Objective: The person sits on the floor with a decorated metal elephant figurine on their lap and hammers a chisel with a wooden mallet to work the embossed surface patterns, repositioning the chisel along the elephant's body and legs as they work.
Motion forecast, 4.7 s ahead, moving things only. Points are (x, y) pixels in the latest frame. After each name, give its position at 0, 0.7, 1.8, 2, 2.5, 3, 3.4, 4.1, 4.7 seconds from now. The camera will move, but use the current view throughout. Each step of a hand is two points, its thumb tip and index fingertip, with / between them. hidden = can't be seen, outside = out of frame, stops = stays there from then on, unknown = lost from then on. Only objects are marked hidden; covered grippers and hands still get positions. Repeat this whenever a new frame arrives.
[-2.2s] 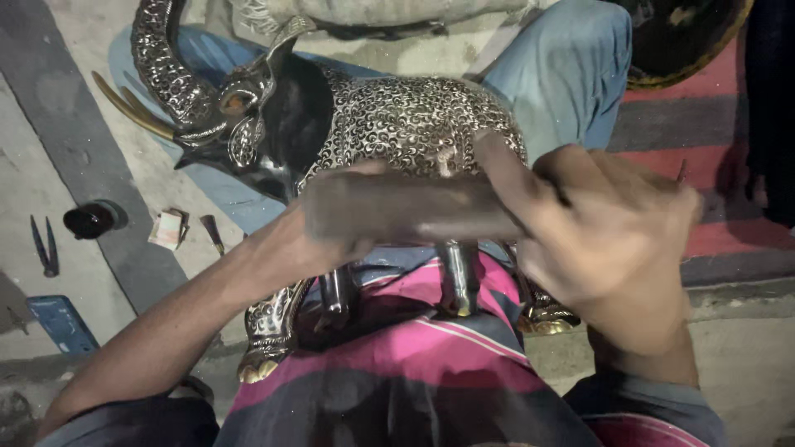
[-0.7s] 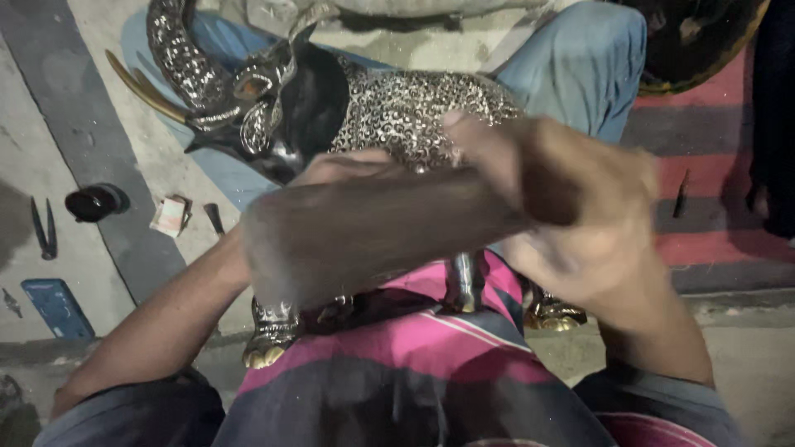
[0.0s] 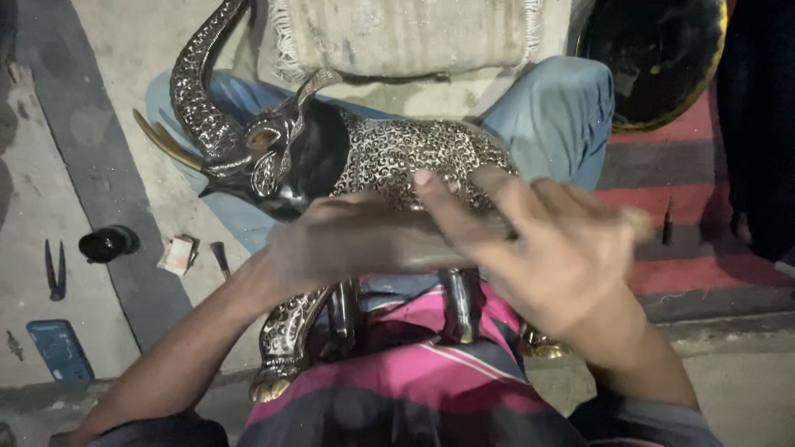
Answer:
wooden mallet: (416, 242) (422, 221) (447, 195) (458, 192) (412, 217) (419, 214) (418, 219) (403, 227) (403, 229)
left hand: (382, 264)/(389, 240) (360, 249)/(374, 229) (379, 235)/(394, 216) (388, 239)/(396, 232) (366, 242)/(375, 222) (359, 246)/(370, 227) (355, 245)/(370, 225) (364, 243)/(392, 222) (352, 251)/(374, 222)
right hand: (483, 230)/(434, 173) (483, 194)/(428, 155) (506, 202)/(471, 165) (513, 222)/(490, 158) (479, 220)/(459, 191) (466, 216)/(447, 191) (476, 220)/(436, 183) (460, 209)/(413, 198) (468, 208)/(428, 195)

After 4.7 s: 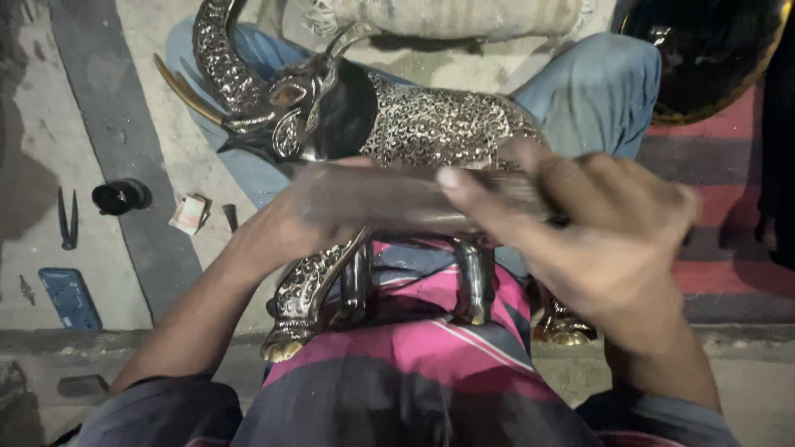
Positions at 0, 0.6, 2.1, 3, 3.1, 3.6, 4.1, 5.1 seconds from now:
wooden mallet: (429, 200) (446, 177) (445, 94) (465, 84) (444, 112) (432, 128) (423, 136) (430, 122)
metal chisel: hidden hidden (406, 162) (414, 170) (411, 169) (406, 175) (398, 183) (398, 187)
left hand: (368, 222)/(393, 195) (373, 216)/(388, 192) (386, 201)/(389, 175) (366, 227)/(398, 170) (366, 228)/(395, 171) (384, 206)/(388, 175) (382, 214)/(387, 185) (378, 222)/(375, 204)
right hand: (499, 183)/(460, 166) (516, 184)/(482, 143) (489, 185)/(511, 98) (510, 178)/(537, 98) (507, 188)/(513, 111) (511, 193)/(512, 118) (525, 194)/(539, 122) (515, 216)/(505, 139)

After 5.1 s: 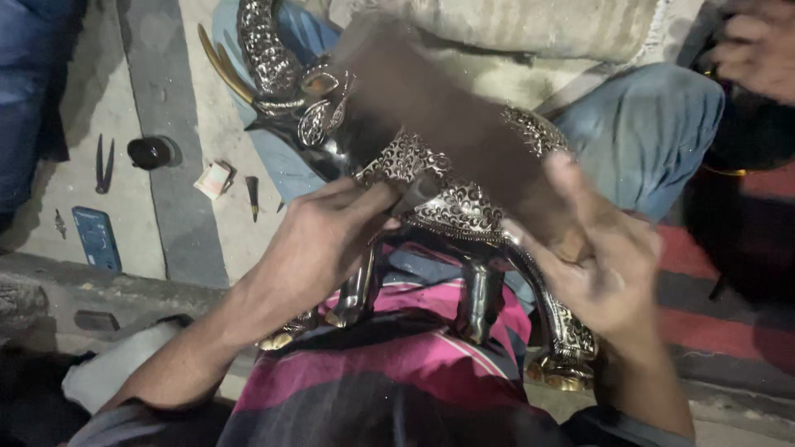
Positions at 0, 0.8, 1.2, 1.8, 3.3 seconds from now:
wooden mallet: (460, 134) (424, 156) (419, 160) (441, 125) (409, 170)
metal chisel: (416, 194) (400, 206) (400, 209) (406, 208) (391, 217)
left hand: (390, 225)/(389, 207) (373, 231)/(379, 210) (373, 232)/(382, 211) (375, 240)/(382, 215) (361, 249)/(373, 217)
right hand: (530, 246)/(534, 167) (515, 236)/(534, 162) (513, 241)/(513, 173) (510, 238)/(522, 178) (509, 254)/(510, 187)

